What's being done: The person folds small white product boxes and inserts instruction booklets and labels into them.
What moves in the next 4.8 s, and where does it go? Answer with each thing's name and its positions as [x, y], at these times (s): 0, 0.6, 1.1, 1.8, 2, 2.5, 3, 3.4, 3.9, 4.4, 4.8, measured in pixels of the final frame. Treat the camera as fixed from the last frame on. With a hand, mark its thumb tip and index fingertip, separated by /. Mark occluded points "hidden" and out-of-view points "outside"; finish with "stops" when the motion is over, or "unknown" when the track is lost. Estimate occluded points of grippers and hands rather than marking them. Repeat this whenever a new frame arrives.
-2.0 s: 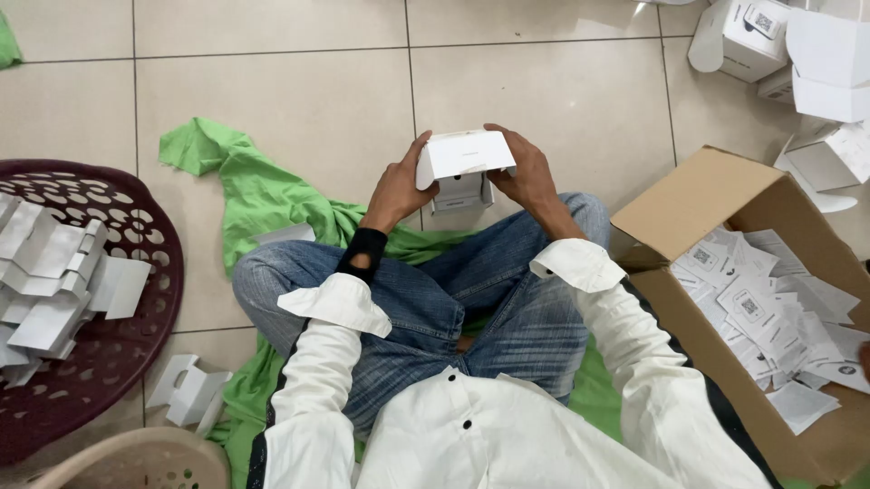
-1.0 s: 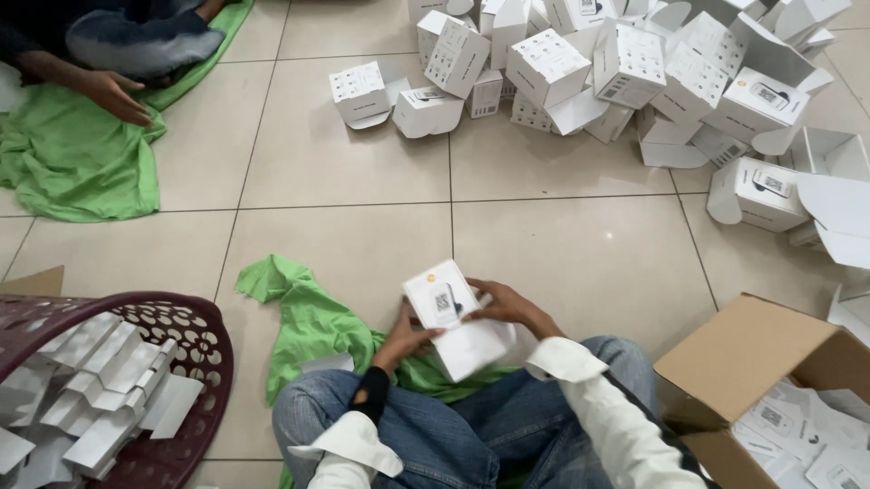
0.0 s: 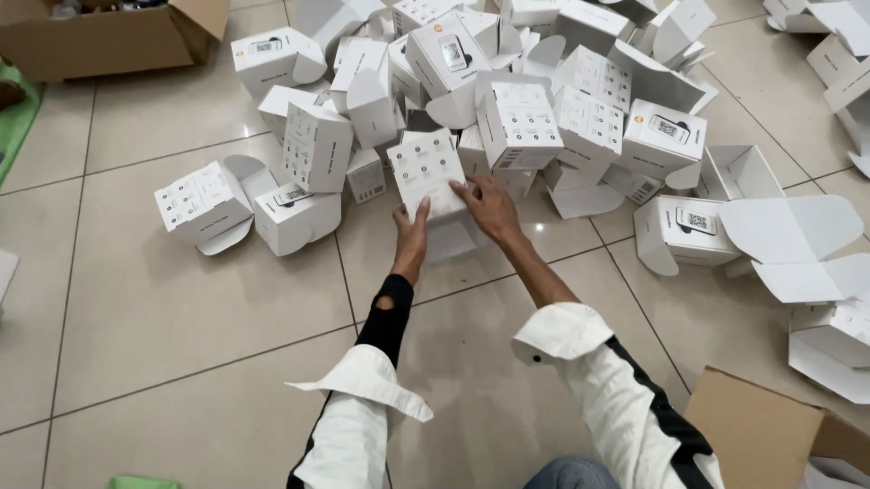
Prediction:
white product box: [428, 177] [419, 479] outside outside outside [393, 467] outside stops
instruction booklet and leaflets: hidden hidden hidden hidden hidden hidden outside outside outside [825, 488] outside
left hand: [426, 201]/[408, 205] [387, 478]/[404, 457] outside outside outside outside outside outside/[731, 455] outside/[732, 456] outside/[741, 456] outside
right hand: [454, 186]/[467, 175] outside outside/[440, 482] outside outside/[397, 452] outside outside outside outside outside/[856, 488] outside

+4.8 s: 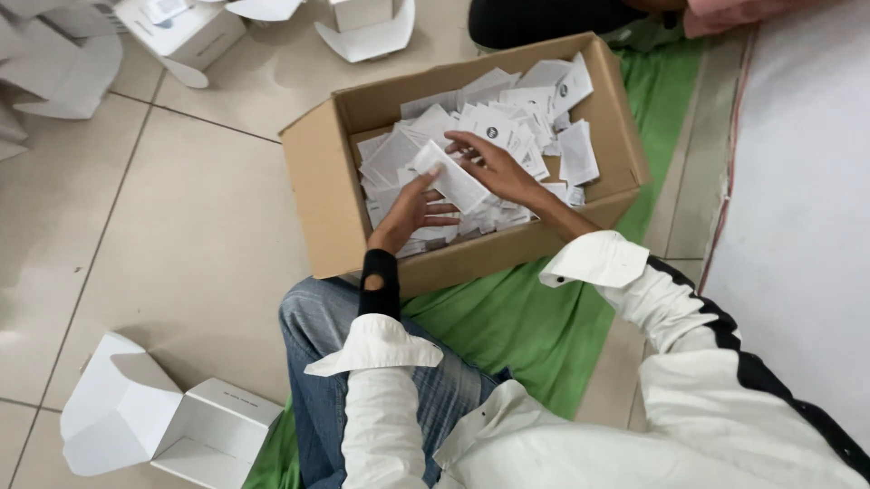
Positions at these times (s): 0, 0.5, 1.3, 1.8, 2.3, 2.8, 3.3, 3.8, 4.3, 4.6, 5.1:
white product box: [217, 432] [217, 432] [217, 432] [217, 432] [217, 432] [217, 432] [217, 432] [217, 432] [232, 435] [243, 434] [236, 450]
instruction booklet and leaflets: [451, 177] [483, 188] [449, 178] [445, 175] [441, 175] [456, 149] [421, 171] [324, 285] [254, 415] [251, 422] [255, 448]
left hand: [432, 171]/[442, 169] [443, 186]/[437, 182] [453, 214]/[419, 164] [452, 215]/[415, 161] [448, 217]/[412, 163] [450, 182]/[430, 158] [413, 175]/[420, 177] [240, 374]/[250, 343] [207, 478]/outside outside outside
right hand: [459, 160]/[449, 137] [577, 158]/[581, 146] [468, 197]/[461, 161] [456, 191]/[448, 152] [450, 193]/[443, 164] [454, 156]/[462, 130] [463, 149]/[462, 132] [334, 297]/[326, 286] [249, 442]/[229, 413] [239, 458]/[215, 427] outside

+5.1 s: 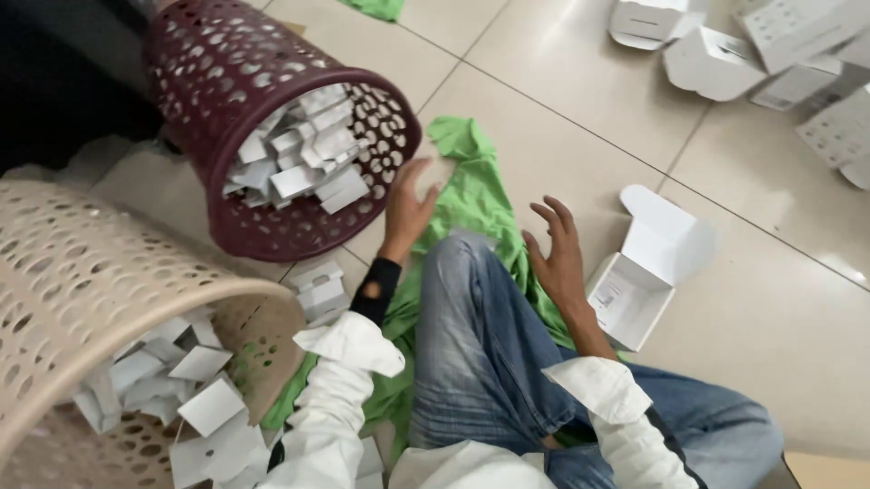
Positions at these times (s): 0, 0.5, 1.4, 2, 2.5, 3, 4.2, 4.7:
small white cardboard insert: [341, 189] [353, 184] [376, 189] [617, 310] [647, 289] [632, 297] [633, 286] [633, 286]
white cardboard insert with round holes: hidden hidden hidden hidden hidden hidden outside [318, 414]
left hand: [436, 185]/[426, 157] [346, 202]/[343, 186] [371, 205]/[373, 197] [643, 296]/[659, 274] [655, 289]/[671, 276] [635, 280]/[639, 282] [367, 478]/[358, 452] [300, 383]/[299, 369]
right hand: [528, 235]/[538, 206] [391, 232]/[383, 195] [467, 242]/[462, 218] [676, 325]/[680, 303] [692, 310]/[703, 293] [675, 309]/[672, 302] [337, 393]/[324, 376] [361, 379]/[352, 359]

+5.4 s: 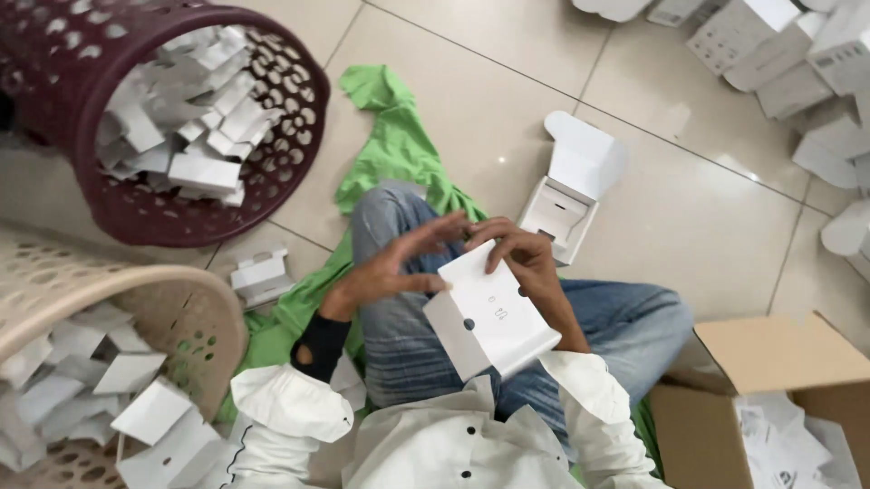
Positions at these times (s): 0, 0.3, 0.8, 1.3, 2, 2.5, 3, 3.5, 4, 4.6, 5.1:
white product box: [557, 220] [557, 220] [557, 220] [557, 220] [562, 218] [568, 207] [574, 193] [568, 200] [562, 215] [556, 220] [552, 225]
white cardboard insert with round holes: [489, 312] [529, 317] [590, 232] [575, 206] [574, 210] [576, 205] [576, 205] hidden hidden hidden hidden
left hand: [444, 285]/[459, 214] [526, 272]/[552, 257] [558, 243]/[570, 183] [544, 211]/[568, 169] [553, 227]/[557, 163] [559, 96]/[575, 113] [567, 131]/[565, 148] [581, 167]/[559, 148] [543, 241]/[528, 212] [531, 246]/[534, 195] [525, 250]/[536, 190]
right hand: [490, 257]/[489, 266] [590, 282]/[582, 258] [601, 265]/[636, 212] [590, 234]/[613, 191] [589, 222]/[615, 192] [668, 153]/[640, 154] [653, 167]/[625, 165] [615, 189]/[635, 162] [577, 250]/[596, 234] [570, 261]/[592, 234] [568, 271]/[593, 231]

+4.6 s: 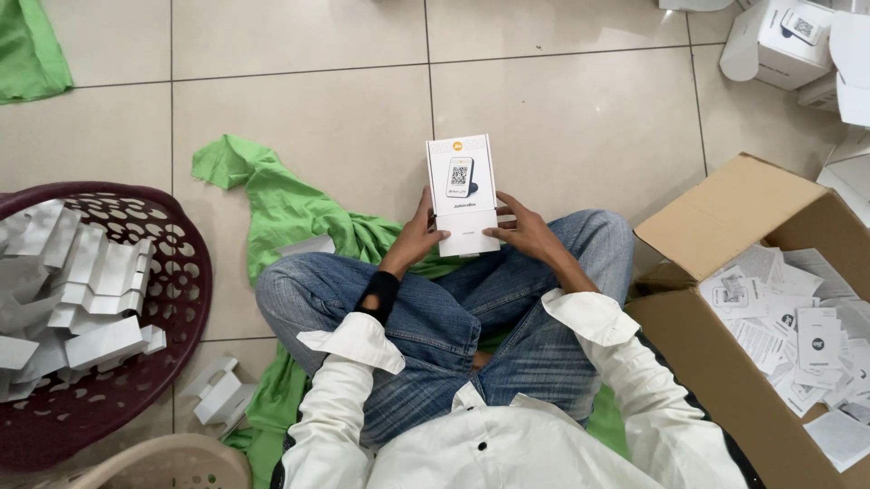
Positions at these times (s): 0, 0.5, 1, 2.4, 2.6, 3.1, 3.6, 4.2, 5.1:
white product box: [462, 192] [462, 198] [455, 180] outside stops
white product box: hidden hidden hidden outside outside outside outside outside [421, 87]
white product box: hidden hidden hidden outside outside outside outside outside [484, 53]
white product box: hidden hidden hidden outside outside outside outside outside [601, 50]
white product box: hidden hidden hidden outside outside outside outside outside [698, 32]
left hand: [446, 235]/[424, 184] [443, 241]/[423, 179] [437, 229]/[431, 179] [429, 263]/[413, 221] [439, 262]/[417, 219] [450, 275]/[433, 252] [342, 58]/[322, 52] outside outside/[508, 16]
right hand: [485, 232]/[496, 193] [489, 242]/[495, 189] [488, 225]/[489, 165] [486, 252]/[486, 230] [470, 250]/[476, 236] [465, 260]/[473, 251] [777, 99]/[779, 98] outside outside

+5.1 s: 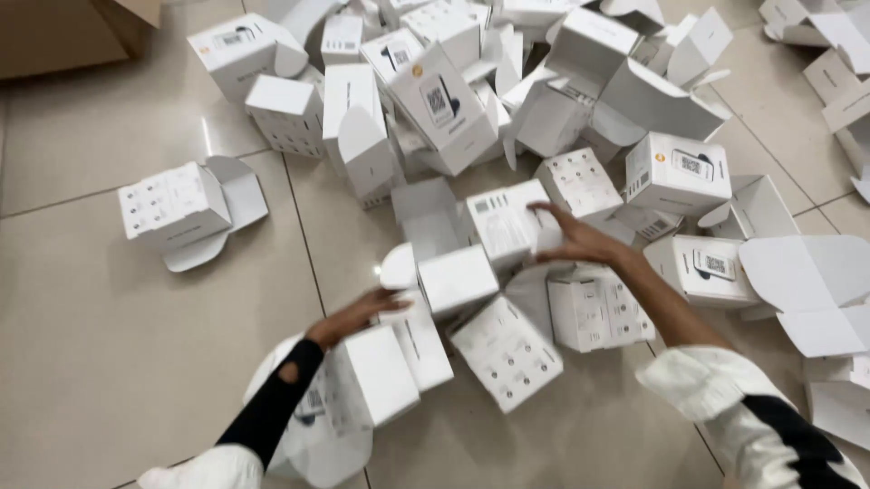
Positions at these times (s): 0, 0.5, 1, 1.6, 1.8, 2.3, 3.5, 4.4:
white product box: [313, 414] hidden hidden outside stops
white product box: [378, 374] hidden hidden outside outside outside outside [208, 351]
white product box: [455, 281] [421, 396] stops
white product box: [506, 353] [519, 468] stops
white product box: [508, 224] [473, 337] stops
white product box: [598, 310] [608, 390] stops
white product box: [356, 122] [308, 113] [358, 114] [441, 315] [498, 420] outside outside outside
white product box: [442, 109] [442, 109] [438, 108] [521, 273] [516, 267] [516, 267] hidden hidden
left hand: [403, 306]/[400, 293] [276, 101]/[253, 99] [325, 124]/[336, 130] [404, 398]/[390, 336] outside/[430, 481] outside outside outside
right hand: [534, 269]/[529, 208] [513, 128]/[538, 85] [448, 140]/[464, 85] [550, 305]/[560, 264] [566, 404]/[543, 369] outside outside outside

